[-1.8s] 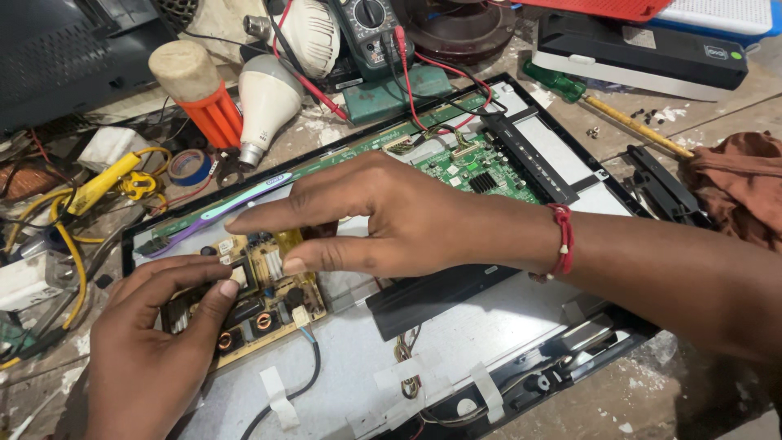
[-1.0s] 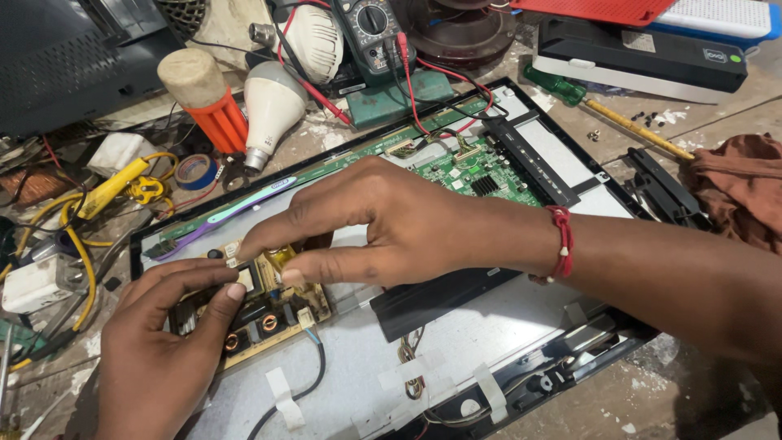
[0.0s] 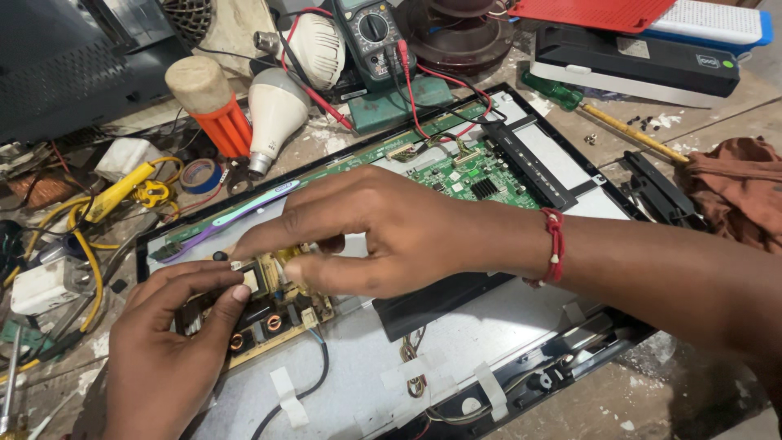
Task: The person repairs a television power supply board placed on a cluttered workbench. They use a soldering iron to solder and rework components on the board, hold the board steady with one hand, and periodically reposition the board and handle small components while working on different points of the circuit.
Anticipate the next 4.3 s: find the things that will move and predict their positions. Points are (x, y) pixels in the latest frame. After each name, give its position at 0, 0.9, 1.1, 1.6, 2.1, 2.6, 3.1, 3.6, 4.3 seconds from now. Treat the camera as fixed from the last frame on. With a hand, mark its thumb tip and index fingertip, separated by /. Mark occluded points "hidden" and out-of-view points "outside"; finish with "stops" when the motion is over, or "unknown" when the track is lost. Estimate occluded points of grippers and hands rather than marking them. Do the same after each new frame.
small yellow tester screwdriver: (291, 257) (280, 269) (279, 269) (287, 275) (285, 279) (284, 270) (287, 272) (303, 266) (391, 247)
left hand: (239, 294)/(233, 277) (240, 294)/(234, 281) (239, 294)/(233, 281) (240, 293)/(232, 279) (239, 292)/(233, 279) (241, 295)/(236, 281) (239, 295)/(234, 281) (235, 295)/(229, 282) (227, 285)/(209, 256)
right hand: (295, 279)/(248, 254) (285, 299)/(231, 267) (292, 285)/(229, 253) (298, 297)/(239, 253) (288, 314)/(245, 276) (293, 293)/(252, 260) (278, 312)/(267, 266) (301, 296)/(303, 250) (399, 248)/(384, 219)

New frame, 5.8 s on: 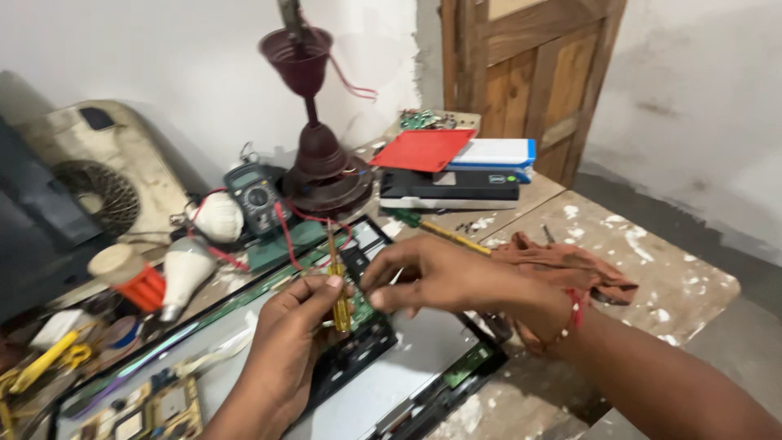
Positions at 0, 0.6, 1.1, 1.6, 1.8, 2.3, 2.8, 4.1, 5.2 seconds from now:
small yellow tester screwdriver: (338, 291) (379, 235) (378, 237) (393, 232) (413, 232) (410, 229) (411, 231) (370, 281) outside
tiny metal screw: hidden hidden hidden (431, 213) (435, 214) (432, 215) (432, 218) hidden outside
left hand: (331, 281)/(343, 293) (382, 224)/(374, 228) (382, 221)/(373, 225) (394, 220)/(398, 214) (414, 218)/(417, 222) (418, 227)/(415, 223) (417, 225)/(418, 221) (368, 256)/(382, 265) outside
right hand: (380, 296)/(373, 289) (442, 239)/(436, 235) (436, 241)/(431, 238) (442, 210)/(437, 209) (442, 209)/(438, 209) (441, 211)/(430, 211) (441, 213)/(432, 210) (391, 256)/(380, 246) outside

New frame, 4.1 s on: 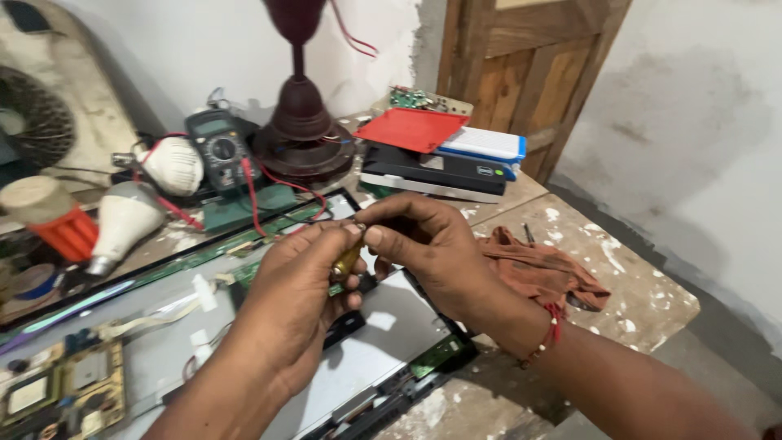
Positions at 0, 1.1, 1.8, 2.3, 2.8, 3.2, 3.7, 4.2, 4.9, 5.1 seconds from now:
small yellow tester screwdriver: (347, 259) outside outside outside outside outside outside outside outside outside
left hand: (349, 232)/(363, 244) outside outside outside outside outside outside outside outside outside
right hand: (375, 235)/(363, 223) outside outside outside outside outside outside outside outside/(0, 369) outside/(16, 376)

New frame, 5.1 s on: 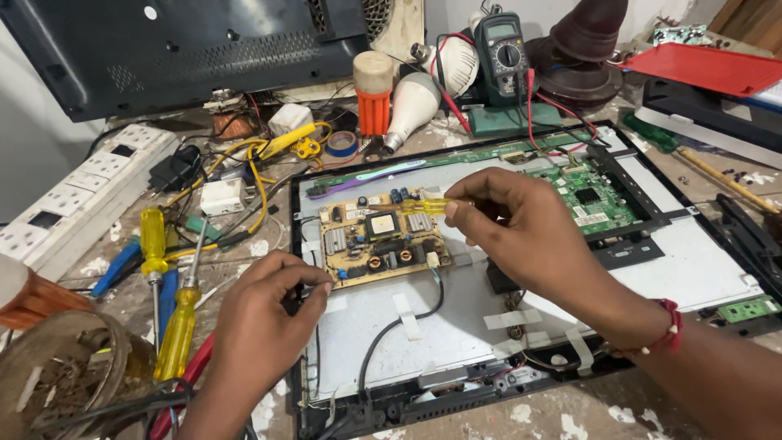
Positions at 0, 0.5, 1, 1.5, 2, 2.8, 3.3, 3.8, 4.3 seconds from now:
small yellow tester screwdriver: (419, 207) (414, 212) (409, 217) (409, 223) (410, 226) (410, 229) stops
right hand: (451, 212)/(450, 205) (449, 217)/(448, 210) (446, 221)/(443, 213) (444, 224)/(441, 217) (443, 225)/(440, 217) (441, 227)/(438, 220) (443, 230)/(439, 223) stops

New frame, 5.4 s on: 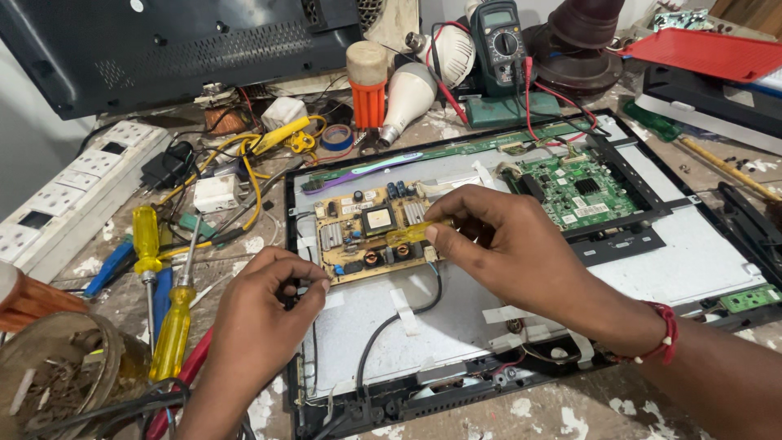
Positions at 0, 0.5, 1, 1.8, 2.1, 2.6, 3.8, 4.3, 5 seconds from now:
small yellow tester screwdriver: (400, 236) (400, 237) (398, 247) (356, 249) (355, 249) (347, 252) (310, 235) (305, 244) (315, 244)
left hand: (323, 289)/(320, 279) (323, 289)/(316, 277) (317, 294)/(317, 276) (314, 290)/(313, 281) (314, 292)/(312, 285) stops
right hand: (434, 235)/(430, 227) (432, 237)/(427, 229) (421, 243)/(415, 225) (379, 237)/(380, 225) (375, 234)/(374, 221) (367, 235)/(370, 227) (292, 250)/(274, 199) (288, 253)/(255, 203) (305, 245)/(298, 205)

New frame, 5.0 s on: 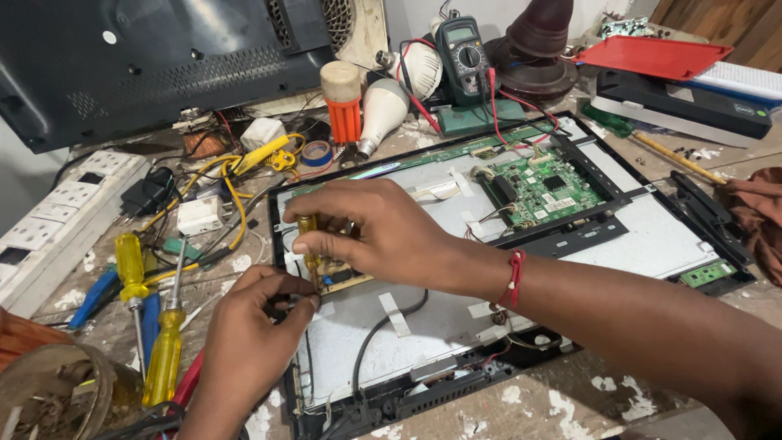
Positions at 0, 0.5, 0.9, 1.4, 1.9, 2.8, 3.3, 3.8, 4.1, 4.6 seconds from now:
small yellow tester screwdriver: (309, 248) (299, 250) (292, 250) (295, 251) (300, 248) (372, 218) (378, 227) stops
right hand: (301, 249)/(291, 212) (296, 259)/(271, 220) (291, 257)/(264, 218) (292, 259)/(262, 220) (292, 258)/(277, 217) (370, 203)/(369, 170) (375, 216)/(371, 184) stops

